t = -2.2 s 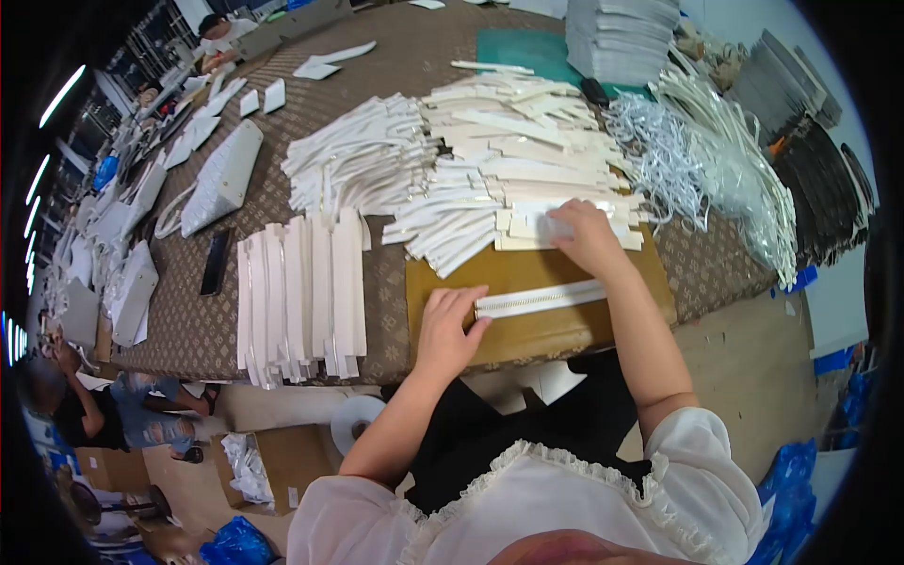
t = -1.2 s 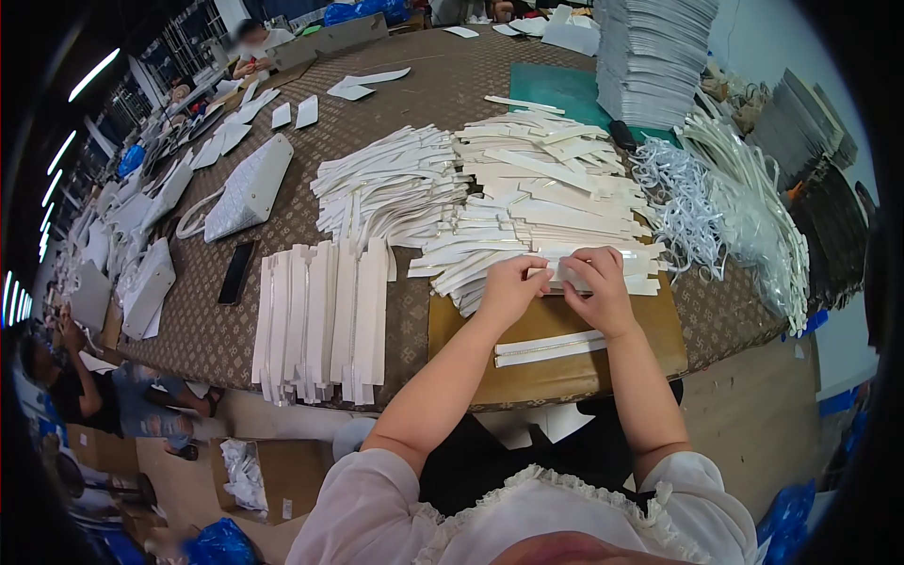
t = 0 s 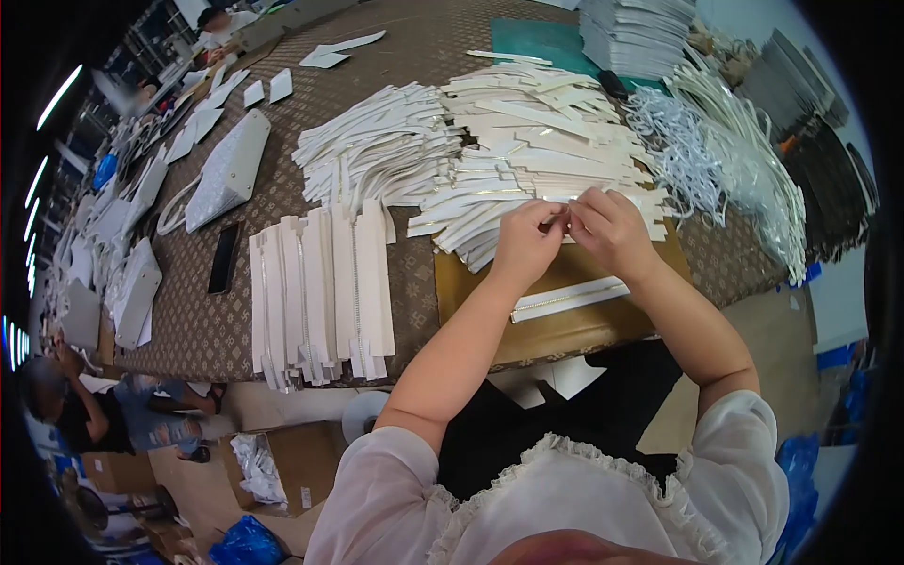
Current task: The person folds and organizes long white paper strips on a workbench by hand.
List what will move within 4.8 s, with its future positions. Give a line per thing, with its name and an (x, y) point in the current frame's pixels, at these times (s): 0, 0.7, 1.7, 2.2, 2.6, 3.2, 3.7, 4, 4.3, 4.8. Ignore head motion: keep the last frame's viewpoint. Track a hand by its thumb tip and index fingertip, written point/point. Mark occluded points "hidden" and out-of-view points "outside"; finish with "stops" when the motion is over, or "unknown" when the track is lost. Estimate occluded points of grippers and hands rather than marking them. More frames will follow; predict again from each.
notched cream strip: (621, 212) (566, 212) (586, 213) (661, 288) (603, 325) (587, 316) stops
left hand: (561, 218)/(563, 210) (557, 214)/(559, 204) (569, 223)/(566, 199) (515, 334)/(510, 275) (516, 365)/(504, 334) (504, 346)/(510, 334) unknown
right hand: (580, 220)/(578, 212) (574, 210)/(575, 208) (615, 228)/(618, 179) (636, 280)/(643, 270) (563, 331)/(574, 318) (558, 322)/(569, 311) stops

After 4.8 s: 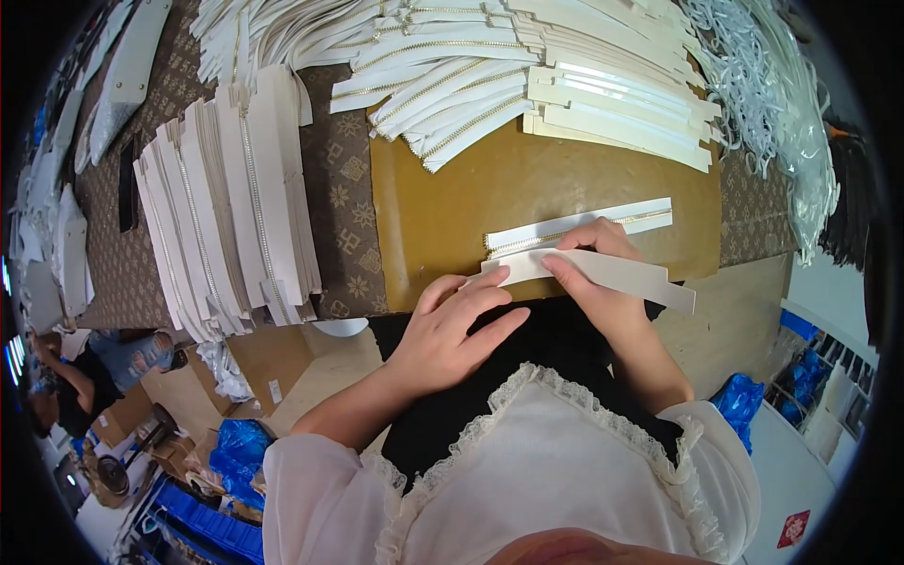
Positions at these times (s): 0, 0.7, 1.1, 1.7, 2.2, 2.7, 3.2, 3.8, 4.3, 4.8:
notched cream strip: (590, 268) (588, 268) (580, 257) (576, 252) (569, 253) (565, 252) (564, 254) (550, 256) (578, 246) (574, 247)
left hand: (499, 326)/(517, 317) (508, 314)/(511, 292) (509, 311)/(513, 286) (510, 314)/(530, 277) (572, 309)/(591, 268) (569, 313)/(593, 270) (586, 308)/(609, 262) (625, 291)/(641, 246) (571, 310)/(586, 263) (503, 310)/(505, 269)
right hand: (547, 259)/(566, 250) (549, 261)/(565, 250) (633, 255)/(643, 253) (628, 248)/(642, 246) (632, 249)/(646, 247) (653, 250)/(666, 251) (651, 247)/(663, 248) (651, 244)/(668, 235) (624, 275)/(638, 239) (646, 248)/(655, 216)

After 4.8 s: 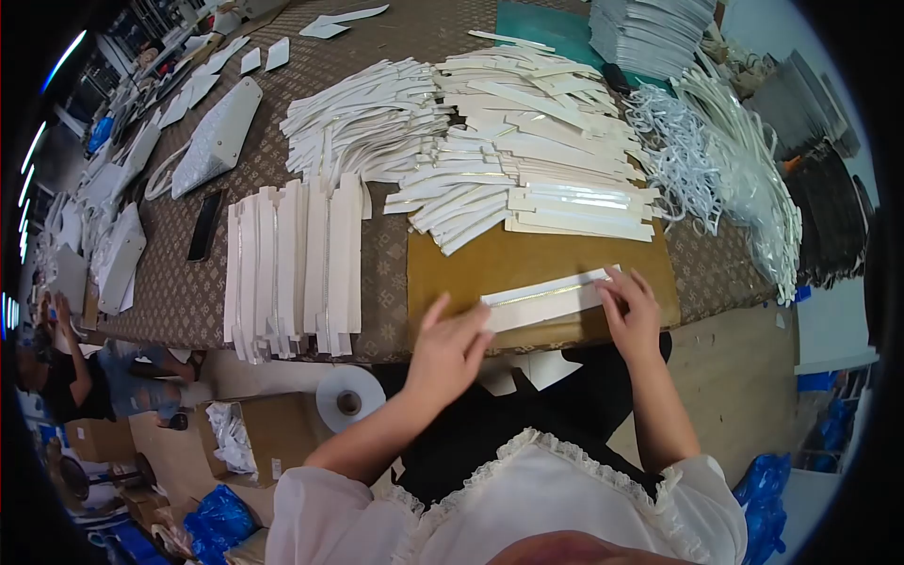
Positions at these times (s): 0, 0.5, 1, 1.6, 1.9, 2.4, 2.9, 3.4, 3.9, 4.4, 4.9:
white zipper with metal teeth: (549, 290) (544, 289) (571, 255) (529, 299) (539, 302) stops
notched cream strip: (547, 308) (535, 306) (568, 229) (532, 281) stops
notched cream strip: hidden hidden hidden hidden hidden hidden (543, 214) (533, 206) (544, 163) (562, 180) (596, 164)
left hand: (493, 348)/(493, 314) (496, 330)/(491, 295) (506, 304)/(499, 269) (471, 305)/(465, 281) (462, 296)/(454, 272) (540, 220)/(530, 199) (534, 219)/(535, 215) (531, 209)/(532, 207) (492, 180)/(493, 173) (518, 195)/(512, 179) (544, 217)/(513, 156)
right hand: (601, 300)/(603, 274) (542, 304)/(537, 269) (602, 212)/(602, 194) (628, 255)/(632, 248) (573, 226)/(573, 207) (571, 231)/(567, 208) (552, 215)/(549, 207) (542, 211)/(542, 206) (702, 131)/(692, 131) (619, 168)/(625, 136) (626, 160)/(619, 148)

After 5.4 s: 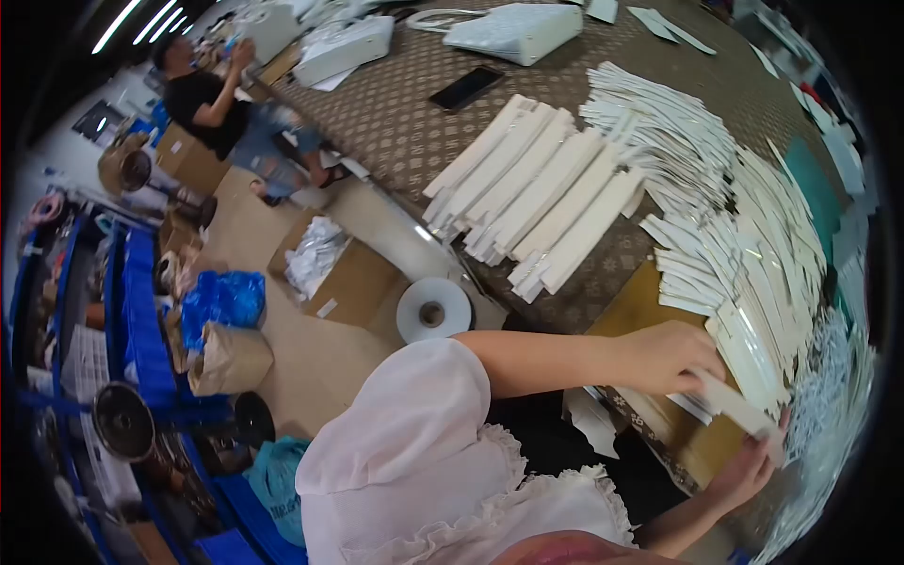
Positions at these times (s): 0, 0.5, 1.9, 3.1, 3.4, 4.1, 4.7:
notched cream strip: (734, 404) (687, 433) (688, 414) stops
left hand: (697, 388)/(706, 382) (661, 412)/(665, 406) (657, 387)/(671, 384) stops
right hand: (773, 438)/(784, 420) (712, 459)/(723, 449) (705, 442)/(713, 433) (710, 440)/(714, 434) (708, 441)/(713, 435) (680, 444)/(699, 424) (674, 447)/(695, 423)

